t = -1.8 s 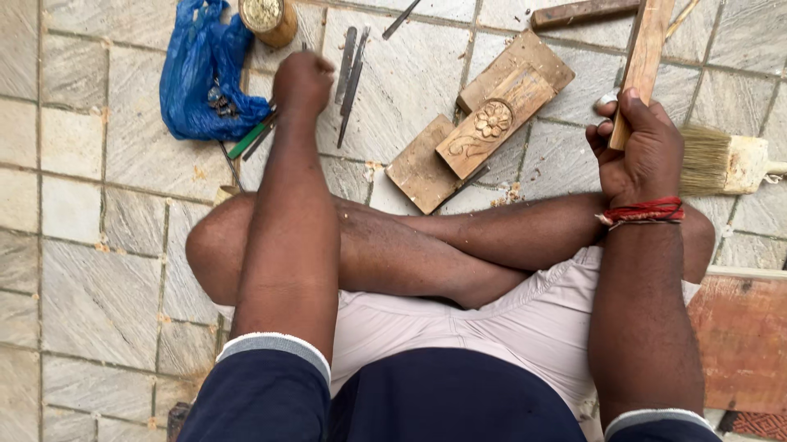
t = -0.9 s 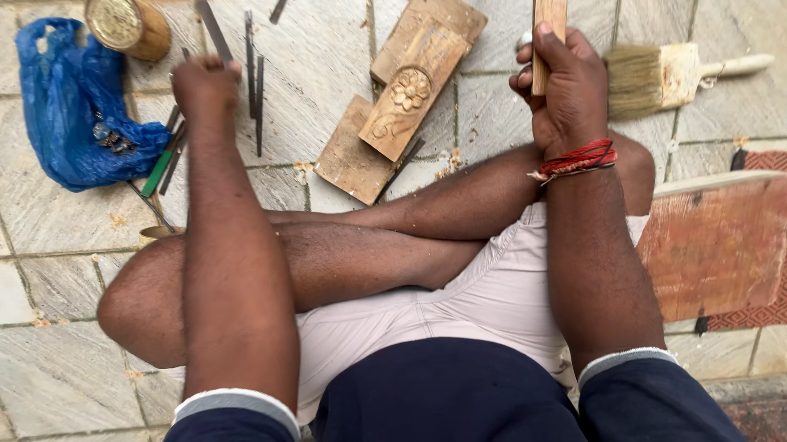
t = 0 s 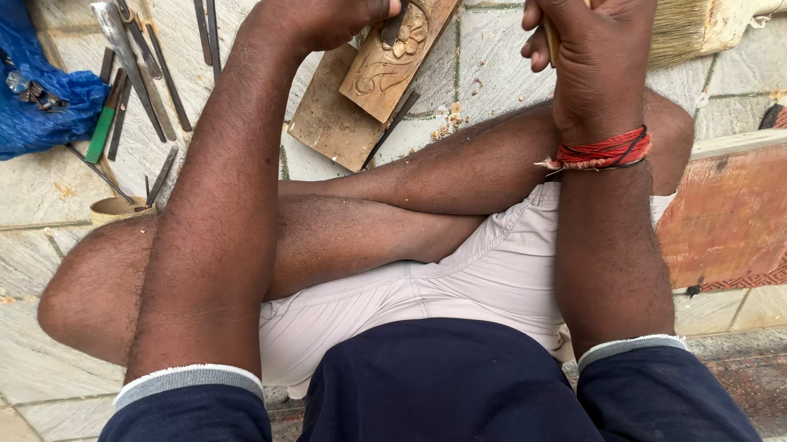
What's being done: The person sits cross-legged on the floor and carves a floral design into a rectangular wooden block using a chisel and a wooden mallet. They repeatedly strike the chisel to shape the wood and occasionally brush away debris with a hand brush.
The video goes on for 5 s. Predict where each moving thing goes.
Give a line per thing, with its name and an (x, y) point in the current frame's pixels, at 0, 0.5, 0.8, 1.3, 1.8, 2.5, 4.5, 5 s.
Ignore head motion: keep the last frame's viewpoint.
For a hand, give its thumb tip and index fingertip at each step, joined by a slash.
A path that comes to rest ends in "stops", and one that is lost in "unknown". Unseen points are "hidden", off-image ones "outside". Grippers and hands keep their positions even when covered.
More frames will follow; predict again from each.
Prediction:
wooden mallet stick: (556, 25) (575, 13) (580, 14) (547, 21) (585, 35) (525, 45) hidden hidden
flat steel chisel: (392, 25) (389, 28) (391, 28) (388, 31) (389, 33) (390, 26) (400, 37) (396, 43)
left hand: (394, 3)/(373, 11) (392, 6)/(372, 18) (392, 8)/(373, 14) (393, 9)/(371, 16) (393, 8)/(368, 16) (388, 18)/(382, 18) (395, 17)/(381, 25) (391, 19)/(381, 27)
right hand: outside/(537, 2) outside/(531, 15) outside/(527, 18) (524, 8)/(525, 37) (537, 11)/(529, 41) (508, 71)/(539, 8) (542, 27)/(534, 53) (552, 23)/(547, 52)

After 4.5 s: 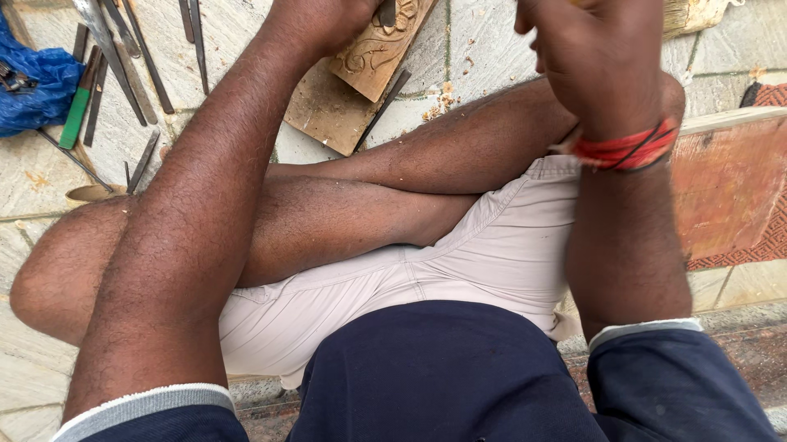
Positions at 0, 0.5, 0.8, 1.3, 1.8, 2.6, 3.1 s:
wooden mallet stick: hidden hidden outside (505, 14) (519, 19) (625, 4) outside
flower-carved wooden block: (385, 37) (385, 37) (385, 37) (385, 37) (385, 37) (385, 37) (391, 8)
flat steel chisel: (387, 12) (384, 18) (386, 17) (389, 17) (389, 15) outside (372, 16)
right hand: outside/(530, 17) outside/(541, 18) outside/(518, 15) (512, 12)/outside (504, 48)/outside outside (596, 2)/outside

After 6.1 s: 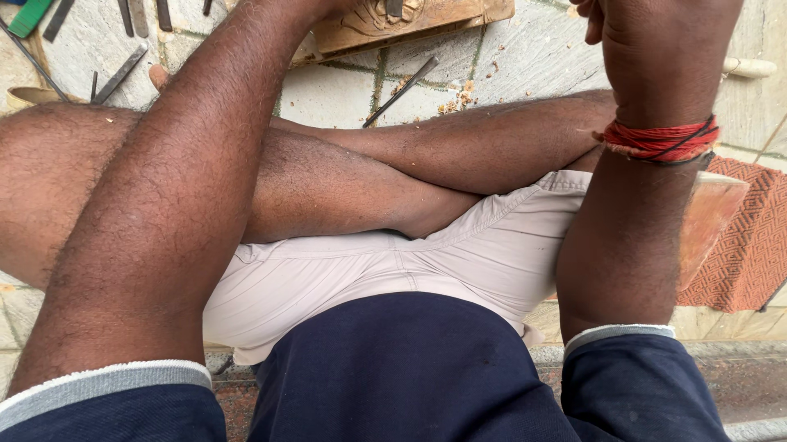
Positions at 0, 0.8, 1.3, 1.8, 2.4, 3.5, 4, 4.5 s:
wooden mallet stick: hidden hidden (625, 14) (588, 18) (643, 36) hidden hidden hidden
flat steel chisel: hidden hidden (402, 6) (395, 2) outside (396, 11) stops
right hand: outside/(587, 5) outside/(580, 13) (583, 0)/(569, 25) (575, 18)/(567, 24) (611, 17)/(621, 2) unknown

